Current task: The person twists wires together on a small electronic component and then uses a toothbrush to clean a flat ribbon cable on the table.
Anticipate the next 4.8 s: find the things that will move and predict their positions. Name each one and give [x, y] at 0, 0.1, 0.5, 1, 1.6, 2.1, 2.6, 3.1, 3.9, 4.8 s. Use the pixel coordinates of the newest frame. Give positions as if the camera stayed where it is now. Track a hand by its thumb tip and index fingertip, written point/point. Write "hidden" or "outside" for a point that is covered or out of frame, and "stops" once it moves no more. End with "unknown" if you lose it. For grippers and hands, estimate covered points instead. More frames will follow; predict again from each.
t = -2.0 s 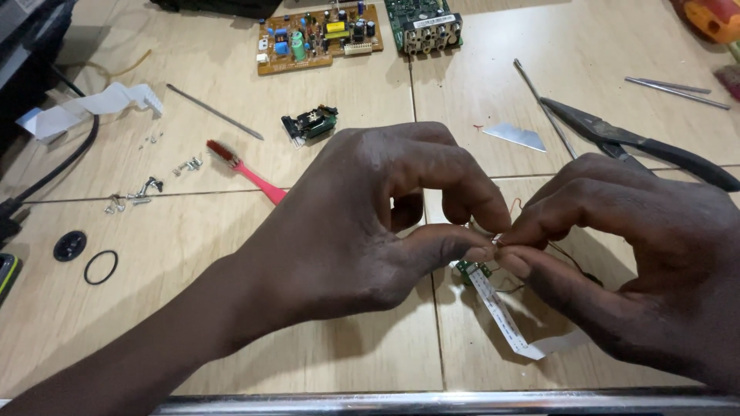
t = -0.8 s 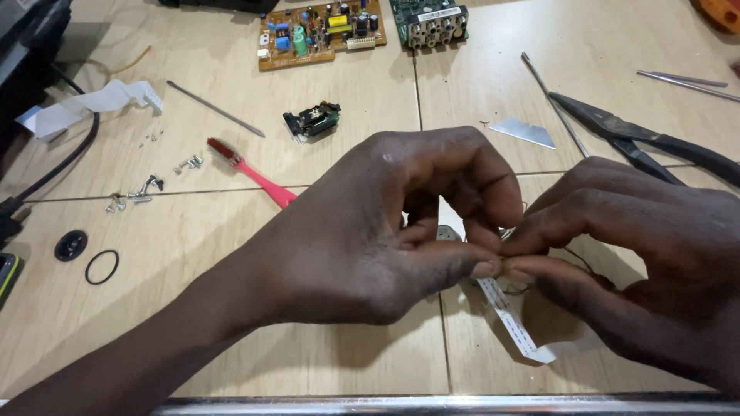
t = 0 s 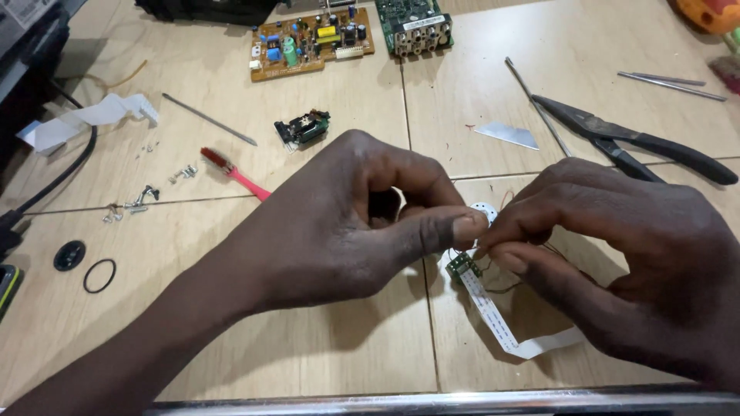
motor and circuit board assembly with wires and white ribbon cable: [464, 267] [464, 267] [470, 278] [471, 276] [470, 274] [473, 279] [470, 274] [469, 284] [480, 277] [480, 273]
left hand: [484, 226]/[474, 250] [484, 224]/[472, 250] [479, 260]/[471, 260] [476, 261]/[474, 260] [468, 255]/[476, 257] [464, 266]/[466, 258] [465, 216]/[445, 226] [463, 212]/[461, 236] [482, 224]/[458, 238] [493, 253]/[489, 238]
right hand: [500, 244]/[496, 244] [499, 249]/[490, 246] [498, 252]/[487, 243] [494, 253]/[489, 241] [498, 248]/[490, 245] [500, 251]/[495, 251] [509, 244]/[507, 253] [501, 252]/[498, 251] [533, 228]/[529, 239] unknown

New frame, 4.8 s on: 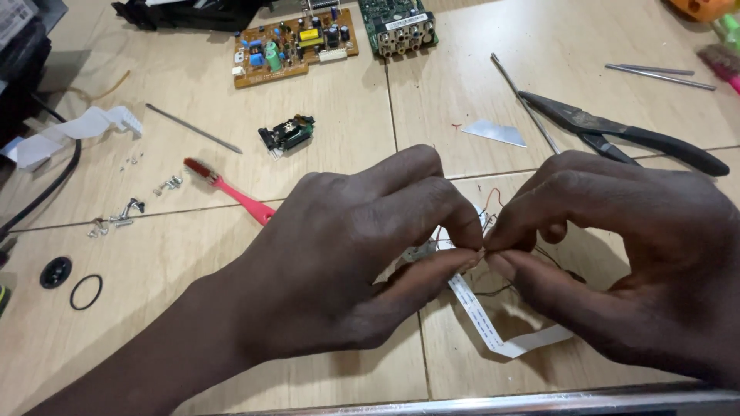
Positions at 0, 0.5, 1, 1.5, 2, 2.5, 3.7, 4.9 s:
motor and circuit board assembly with wires and white ribbon cable: [458, 277] [456, 280] [461, 277] [472, 291] [466, 280] [467, 280] [468, 274] [464, 274]
left hand: [470, 256]/[466, 241] [460, 255]/[461, 260] [470, 254]/[473, 252] [474, 264]/[471, 261] [477, 247]/[468, 255] stops

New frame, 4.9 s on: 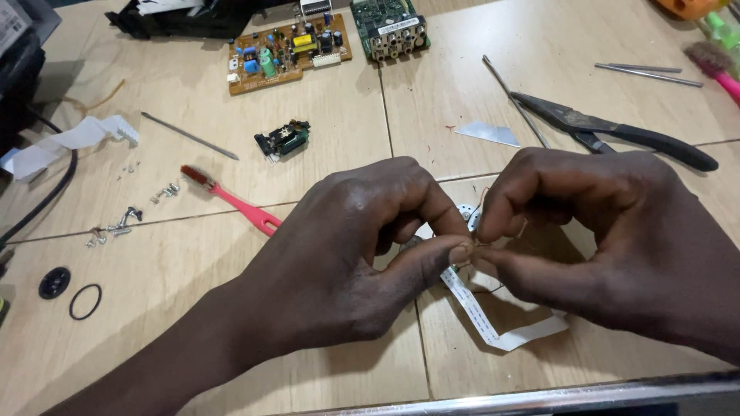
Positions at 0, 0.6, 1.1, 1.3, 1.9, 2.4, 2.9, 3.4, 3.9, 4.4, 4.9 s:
right hand: [472, 266]/[483, 250] [471, 267]/[478, 250] [485, 251]/[496, 253] [492, 243]/[482, 235] [465, 257]/[478, 239] [469, 251]/[489, 240] [465, 261]/[492, 254] [466, 263]/[488, 262] [466, 266]/[478, 251] [470, 275]/[480, 264] [463, 268]/[477, 258]

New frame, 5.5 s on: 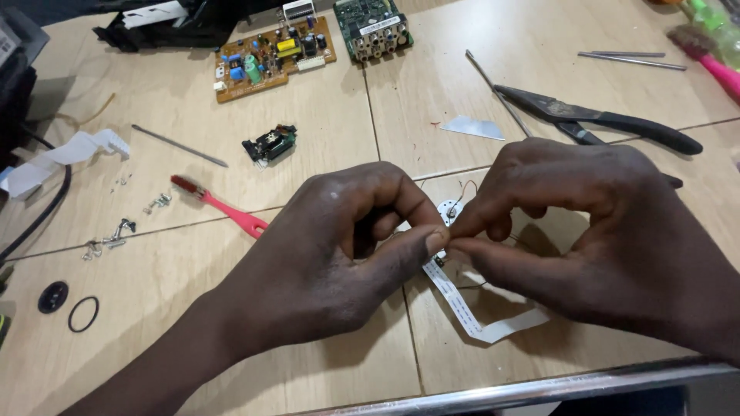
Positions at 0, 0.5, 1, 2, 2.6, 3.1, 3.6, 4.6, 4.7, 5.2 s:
motor and circuit board assembly with wires and white ribbon cable: [436, 261] [436, 261] [436, 261] [442, 265] [438, 261] [435, 263] [431, 262] [431, 279] [428, 257] [432, 281]
left hand: [437, 236]/[432, 244] [437, 234]/[433, 241] [437, 233]/[430, 242] [443, 243]/[439, 249] [439, 236]/[433, 246] [437, 235]/[430, 240] [428, 232]/[421, 242] [448, 253]/[443, 238] [462, 275]/[440, 217] [441, 249]/[440, 245]
right hand: [447, 255]/[455, 246] [449, 265]/[464, 240] [449, 262]/[462, 247] [451, 258]/[465, 250] [462, 261]/[471, 238] [456, 247]/[472, 236] [516, 169]/[509, 176] [470, 231]/[469, 237] [472, 233]/[468, 238] [481, 238]/[470, 241]

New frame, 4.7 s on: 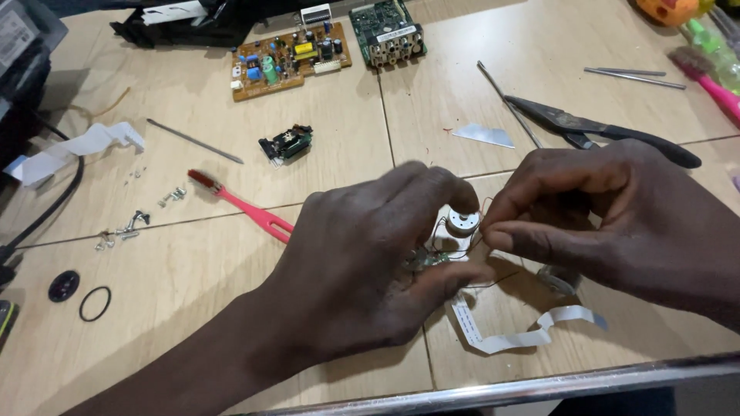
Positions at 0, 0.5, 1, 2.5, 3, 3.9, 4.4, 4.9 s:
motor and circuit board assembly with wires and white ribbon cable: [445, 257] [452, 279] [462, 271] [428, 279] [427, 283] [434, 286] [432, 282] [426, 283]
small round metal motor: [558, 278] [558, 278] [547, 274] [497, 273] [497, 275] [502, 295] [505, 305] [499, 303]
left hand: [491, 271]/[466, 216] [468, 246]/[464, 243] [478, 240]/[481, 237] [453, 252]/[446, 268] [455, 257]/[451, 270] [462, 264]/[455, 279] [460, 259]/[452, 278] [457, 258]/[455, 274]
right hand: [489, 234]/[485, 239] [497, 240]/[485, 242] [490, 254]/[493, 235] unknown

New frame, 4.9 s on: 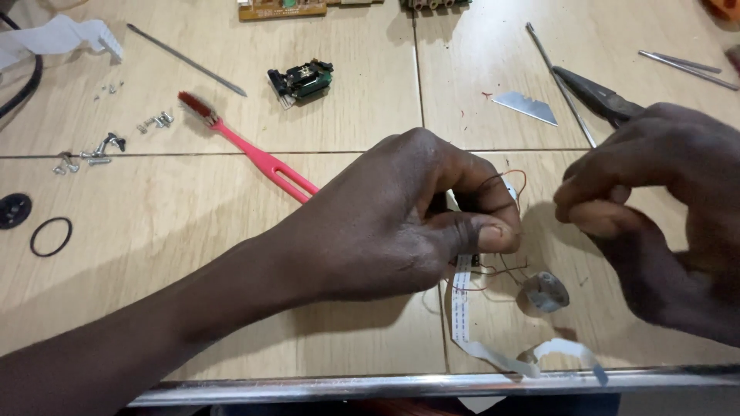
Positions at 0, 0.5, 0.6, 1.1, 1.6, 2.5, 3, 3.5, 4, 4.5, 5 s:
small round metal motor: [546, 292] [545, 297] [545, 297] [546, 292] [546, 296] [544, 294] [544, 295] [550, 297] [551, 293] [558, 267] [563, 247]
left hand: [511, 238]/[504, 256] [508, 244]/[506, 262] [510, 245]/[506, 265] [511, 245]/[506, 263] [512, 245]/[506, 263] [509, 240]/[507, 245] [506, 240]/[507, 246] [507, 242]/[504, 248] [518, 233]/[516, 242] [511, 223]/[506, 236] [501, 218]/[516, 231]
right hand: [581, 199]/[562, 195] [519, 242]/[539, 227] [520, 242]/[541, 228] [557, 231]/[556, 215] [520, 249]/[536, 225] [507, 249]/[531, 219] [510, 253]/[527, 222] [533, 252]/[524, 216] [538, 239]/[551, 207] [530, 239]/[549, 230] [570, 204]/[554, 196]

